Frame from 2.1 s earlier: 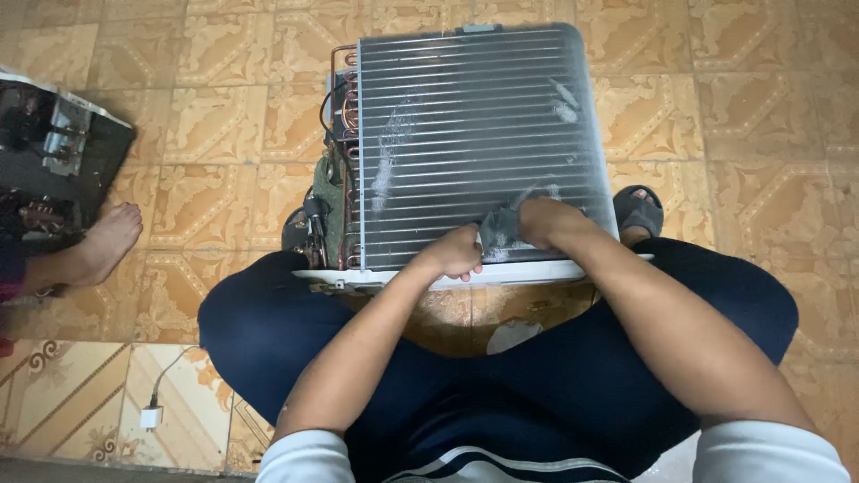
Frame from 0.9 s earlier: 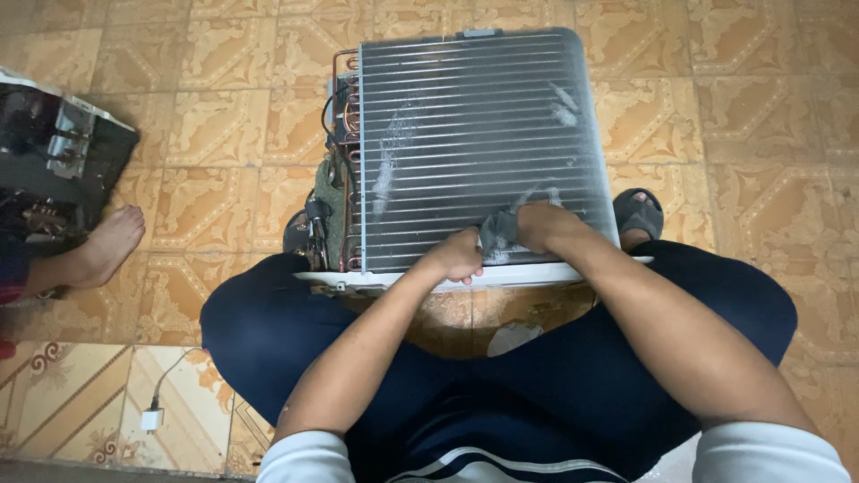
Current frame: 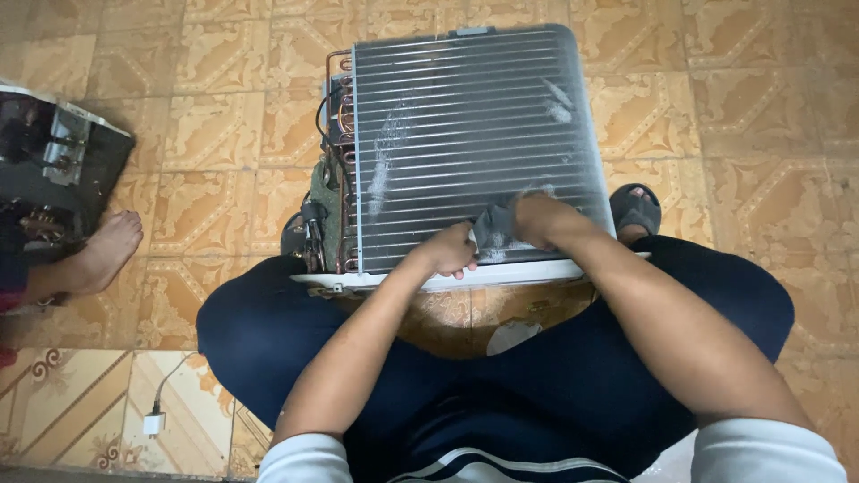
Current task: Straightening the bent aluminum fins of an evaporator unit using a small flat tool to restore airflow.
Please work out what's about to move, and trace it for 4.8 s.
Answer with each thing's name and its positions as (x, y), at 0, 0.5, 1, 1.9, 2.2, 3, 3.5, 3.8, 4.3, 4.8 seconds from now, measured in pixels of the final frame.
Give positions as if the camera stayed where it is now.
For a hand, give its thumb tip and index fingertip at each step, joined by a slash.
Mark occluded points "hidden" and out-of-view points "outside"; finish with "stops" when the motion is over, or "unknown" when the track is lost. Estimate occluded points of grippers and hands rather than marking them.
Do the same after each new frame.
left hand: (470, 246)/(469, 232) (473, 252)/(471, 239) (474, 255)/(473, 246) (468, 248)/(471, 238) (469, 252)/(469, 239) (475, 253)/(475, 241) (472, 254)/(473, 249) stops
right hand: (525, 228)/(530, 236) (527, 239)/(530, 242) (535, 244)/(528, 243) (522, 230)/(528, 240) (524, 234)/(529, 241) (531, 244)/(532, 247) (516, 238)/(526, 244) (512, 240)/(519, 249) (525, 238)/(529, 249) (537, 249)/(540, 244)

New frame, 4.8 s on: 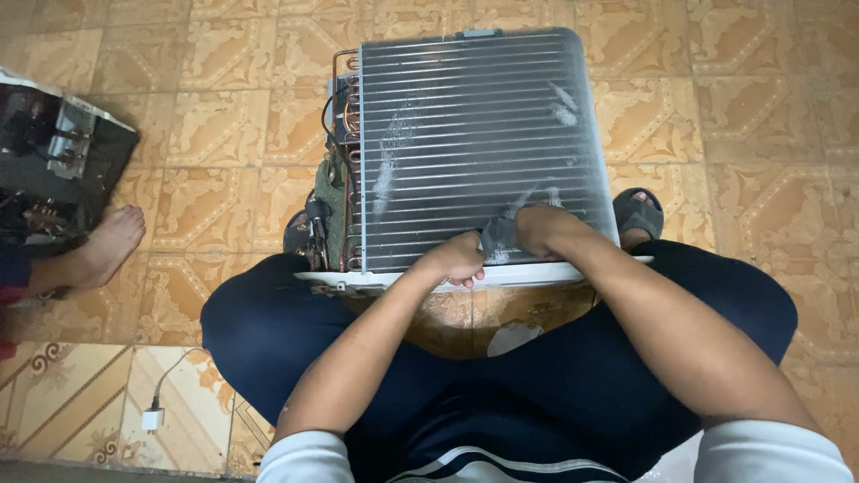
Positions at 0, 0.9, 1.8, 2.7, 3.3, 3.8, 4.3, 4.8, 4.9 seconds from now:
right hand: (539, 250)/(542, 245) (539, 249)/(536, 248) (528, 225)/(531, 232) (521, 243)/(524, 247) (516, 240)/(522, 253) (534, 233)/(535, 236) (533, 237)/(533, 243) (528, 234)/(535, 241) (535, 237)/(535, 241)

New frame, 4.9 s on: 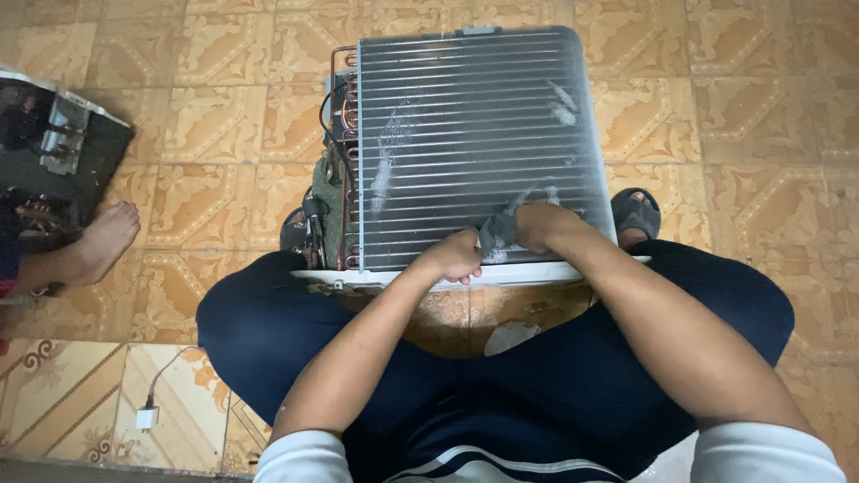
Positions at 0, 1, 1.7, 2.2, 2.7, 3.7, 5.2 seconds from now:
right hand: (535, 237)/(534, 241) (524, 230)/(530, 236) (533, 246)/(530, 247) (517, 240)/(524, 254) (523, 233)/(528, 245) (531, 245)/(528, 252) (536, 239)/(536, 240)

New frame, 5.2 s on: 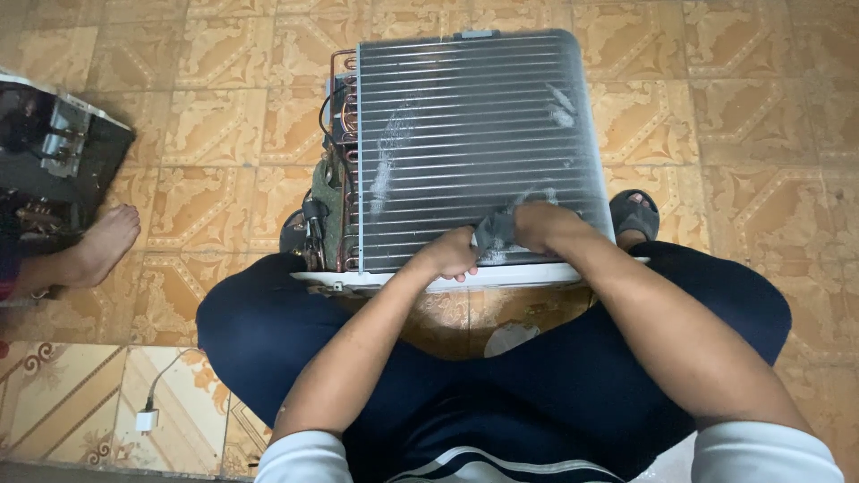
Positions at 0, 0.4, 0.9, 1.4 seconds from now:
right hand: (535, 240)/(535, 241) (517, 237)/(526, 252) (514, 228)/(522, 243) (532, 233)/(534, 238)

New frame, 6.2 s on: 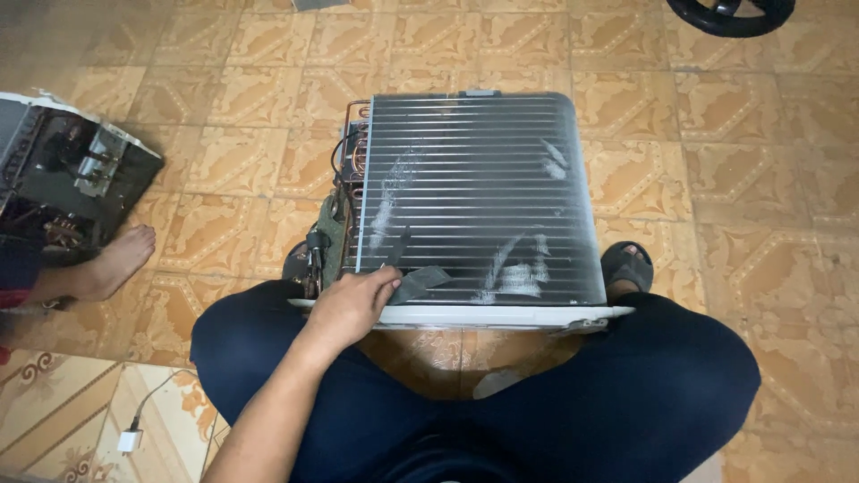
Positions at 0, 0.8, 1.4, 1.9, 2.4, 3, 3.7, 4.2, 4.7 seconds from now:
flat gray metal scraper: (421, 282) (422, 283) (421, 286) (422, 286) (433, 289) (498, 293) (537, 266) (519, 267) (513, 273)
flat gray metal scraper: (400, 248) (399, 250) (400, 252) (399, 255) (408, 258) (484, 267) (470, 278) stops
left hand: (391, 284)/(398, 291) (389, 287)/(397, 292) (390, 289)/(396, 295) (391, 289)/(397, 294) (398, 295)/(408, 298) (466, 289)/(471, 290) (464, 281)/(484, 257) (458, 281)/(463, 273) (443, 280)/(452, 269)
right hand: (829, 433)/(818, 404) (807, 437)/(796, 410) (788, 440)/(778, 414) (833, 454)/(819, 428) (791, 433)/(782, 413) (507, 314)/(526, 270) (568, 278)/(576, 283) (540, 270)/(553, 269) (533, 271)/(547, 272)

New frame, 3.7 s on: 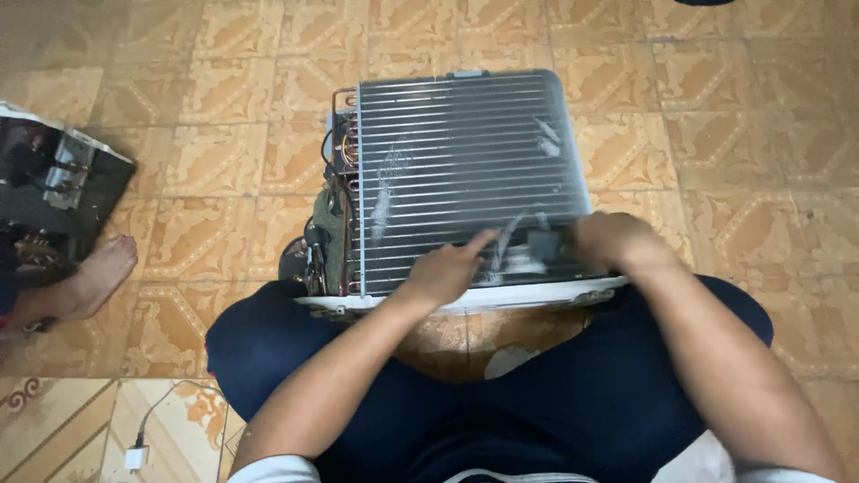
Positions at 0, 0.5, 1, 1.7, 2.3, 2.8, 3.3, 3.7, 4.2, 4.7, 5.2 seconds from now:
flat gray metal scraper: (546, 244) (526, 246) (520, 253) (519, 248) (514, 247) stops
left hand: (478, 266)/(495, 241) (468, 266)/(470, 257) (452, 267)/(459, 254) (460, 269)/(473, 242) (468, 266)/(474, 248) stops
right hand: (580, 254)/(586, 257) (548, 248)/(559, 246) (540, 249)/(553, 248) (533, 240)/(548, 244) (534, 244)/(542, 255) (527, 247)/(536, 243) (529, 251)/(537, 250) (529, 255)/(533, 263) (528, 250)/(529, 239) (530, 247)/(536, 246) (529, 251)/(533, 257)

